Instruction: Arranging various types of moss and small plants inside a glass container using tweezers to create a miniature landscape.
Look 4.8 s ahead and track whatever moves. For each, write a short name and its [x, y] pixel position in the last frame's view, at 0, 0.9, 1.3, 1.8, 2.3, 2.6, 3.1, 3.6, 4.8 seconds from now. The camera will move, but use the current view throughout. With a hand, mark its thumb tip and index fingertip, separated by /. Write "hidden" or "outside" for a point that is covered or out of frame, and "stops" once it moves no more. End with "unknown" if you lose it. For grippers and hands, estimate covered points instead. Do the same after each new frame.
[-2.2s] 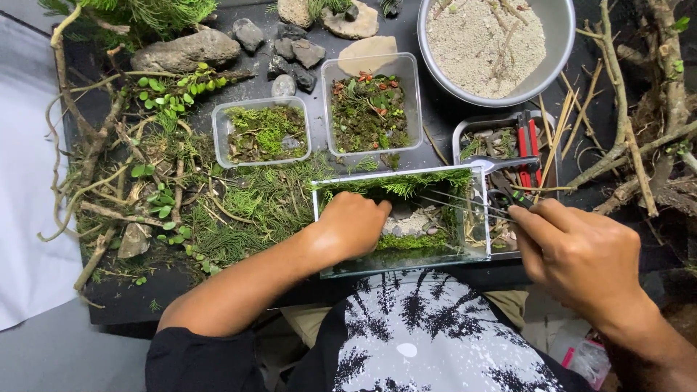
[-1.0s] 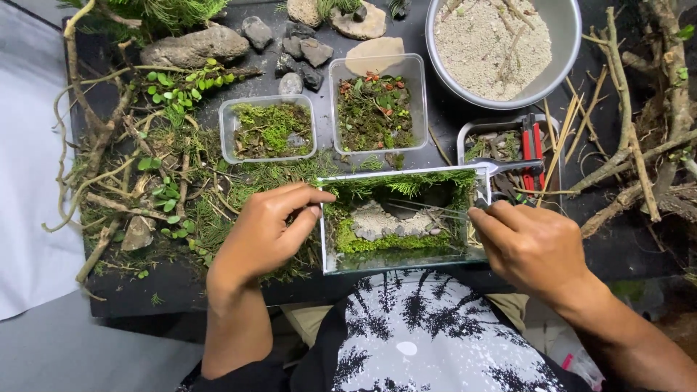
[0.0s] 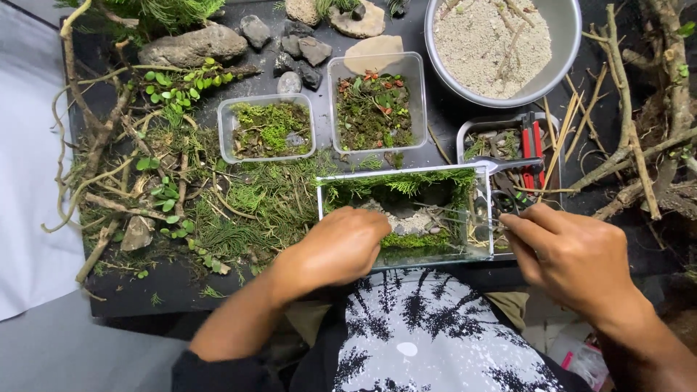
long metal tweezers: [485, 215] [491, 211] [481, 208] [483, 223] [484, 228] [482, 227] [500, 201] [507, 180] [511, 165]
left hand: [367, 233]/[374, 246] [357, 241]/[378, 238] [289, 207]/[303, 195] [281, 180]/[290, 167] [349, 127]/[357, 112] [378, 101]/[384, 81] [375, 104]/[380, 94] [387, 85]/[388, 88] [384, 83]/[390, 76]
right hand: [506, 226]/[503, 218] [518, 221]/[515, 209] [499, 213]/[499, 207] [519, 235]/[516, 222] [508, 241]/[505, 226] [511, 240]/[507, 227] [537, 218]/[539, 205] [542, 205]/[548, 192] [544, 193]/[549, 183]

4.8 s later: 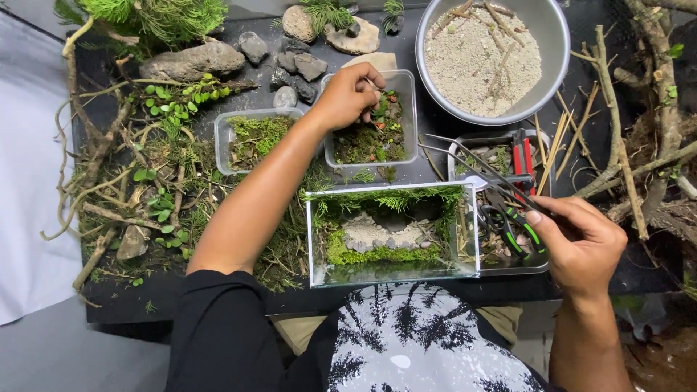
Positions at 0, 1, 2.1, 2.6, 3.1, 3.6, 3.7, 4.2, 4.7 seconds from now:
left hand: [376, 97]/[382, 89] [379, 101]/[379, 93] [373, 110]/[374, 110] [365, 110]/[396, 103] [360, 105]/[368, 105] [365, 107]/[380, 100] [372, 104]/[372, 107] [375, 99]/[375, 96] [378, 90]/[377, 84]
right hand: [531, 209]/[536, 199] [526, 204]/[531, 192] [522, 202]/[526, 191] [518, 199]/[523, 188] stops

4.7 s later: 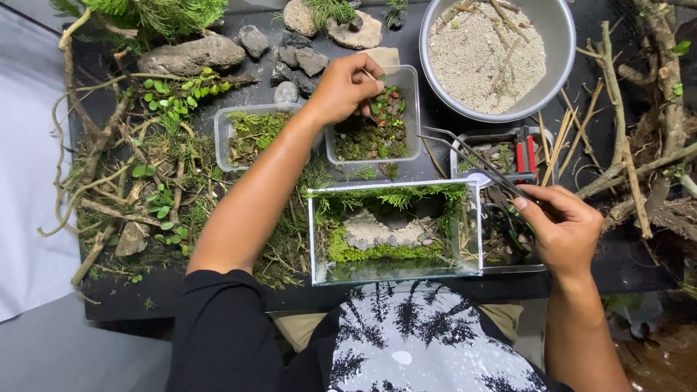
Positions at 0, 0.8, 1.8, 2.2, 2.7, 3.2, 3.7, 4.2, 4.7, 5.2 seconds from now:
long metal tweezers: [493, 172] [493, 173] [490, 172] [489, 172] [497, 169] [484, 166] [478, 167] [478, 165] [480, 242] [451, 220]
small red-leaved plant sprig: hidden hidden hidden hidden [378, 116] [383, 127] [383, 135] [385, 136] [376, 218] [367, 203]
left hand: [381, 86]/[380, 80] [363, 99]/[375, 105] [365, 118]/[374, 121] [366, 117]/[372, 122] [376, 110]/[378, 107] [377, 135]/[386, 120] [377, 141]/[389, 126] [379, 146]/[393, 121] [331, 151]/[337, 133] [324, 158]/[330, 141]
right hand: [518, 198]/[522, 187] [518, 200]/[522, 189] [516, 197]/[520, 187] [516, 197]/[520, 187] [525, 195]/[529, 185] [514, 189]/[520, 175] [510, 189]/[514, 176] [512, 185]/[515, 182] [514, 248]/[515, 242] [478, 226]/[473, 222]

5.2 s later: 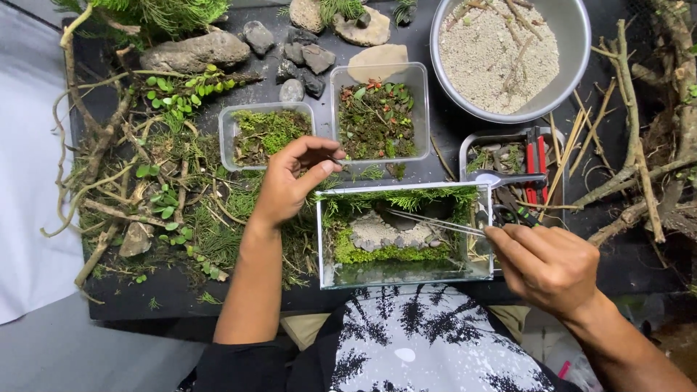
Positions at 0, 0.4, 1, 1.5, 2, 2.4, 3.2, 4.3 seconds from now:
right hand: [491, 235]/[485, 231] [485, 236]/[483, 229] [483, 232]/[481, 224] [484, 234]/[483, 228] [484, 231]/[485, 226] [483, 229]/[482, 222] [481, 228]/[478, 219] [485, 231]/[484, 222]

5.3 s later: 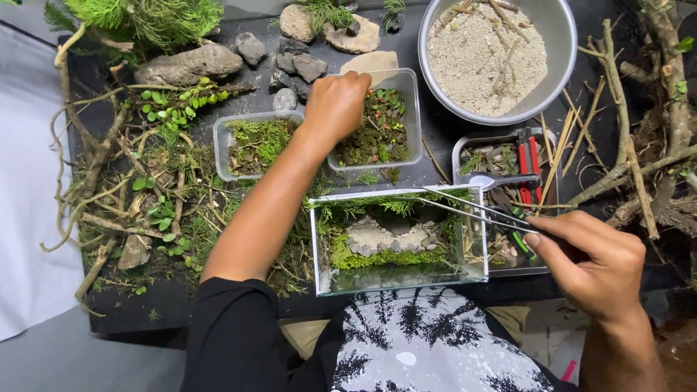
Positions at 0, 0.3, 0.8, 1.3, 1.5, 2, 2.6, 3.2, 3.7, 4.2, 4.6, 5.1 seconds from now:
long metal tweezers: [499, 216] [492, 210] [490, 205] [491, 198] [486, 194] [486, 186] [467, 168] [486, 149] [478, 153] [483, 167] [480, 179] [454, 231]
small red-leaved plant sprig: hidden hidden hidden [372, 98] [373, 99] [371, 113] [380, 128] [394, 117] [385, 122] [383, 137] [376, 155] [366, 219]
left hand: [339, 95]/[356, 97] [346, 93]/[365, 95] [358, 97]/[365, 100] [373, 101]/[383, 87] [367, 100]/[376, 92] [365, 110]/[366, 99] [379, 122]/[380, 108] [367, 121]/[372, 75] [385, 133]/[394, 122] [388, 147]/[385, 147] [379, 161]/[386, 157] [304, 201]/[340, 203]
right hand: [527, 233]/[530, 219] [524, 227]/[529, 214] [526, 223]/[529, 212] [528, 218]/[533, 207] [527, 214]/[531, 203] [520, 207]/[525, 194] [495, 184]/[504, 175] [514, 175]/[519, 165] [505, 180]/[510, 169] [517, 191]/[522, 178] [514, 197]/[517, 191] [481, 242]/[481, 231]

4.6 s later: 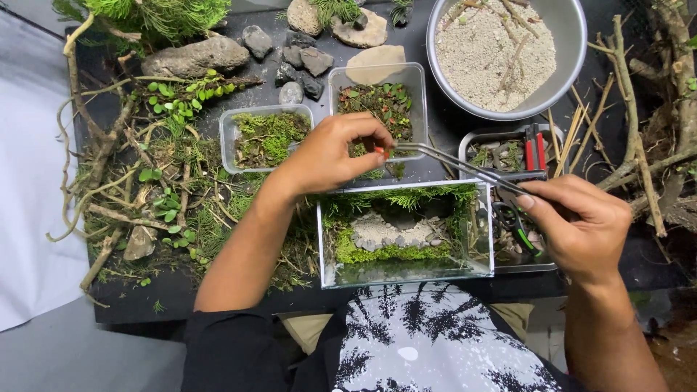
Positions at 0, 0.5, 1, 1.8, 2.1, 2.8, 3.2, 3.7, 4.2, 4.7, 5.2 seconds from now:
long metal tweezers: [485, 175] [458, 227] [450, 221] [450, 220] [458, 224] [446, 219] [453, 224] [446, 218] [455, 225] [481, 236] [484, 237]
small red-leaved plant sprig: [381, 150] [369, 215] [369, 207] [371, 205] [373, 206] hidden hidden hidden [372, 204] hidden hidden
left hand: [384, 156]/[391, 153] [309, 195]/[345, 197] [350, 258]/[362, 269] [362, 247]/[354, 257] [364, 246]/[355, 251] [364, 245]/[354, 253] [362, 244]/[355, 250] [366, 255]/[360, 268] [353, 259]/[364, 273] [347, 229]/[368, 220] [352, 110]/[368, 105]
right hand: [519, 194]/[522, 187] [486, 238]/[485, 228] [471, 228]/[468, 220] [474, 229]/[472, 219] [485, 232]/[485, 228] [478, 221]/[466, 217] [478, 230]/[477, 225] [473, 223]/[466, 219] [482, 231]/[480, 225] [516, 248]/[514, 233] [517, 246]/[512, 235]

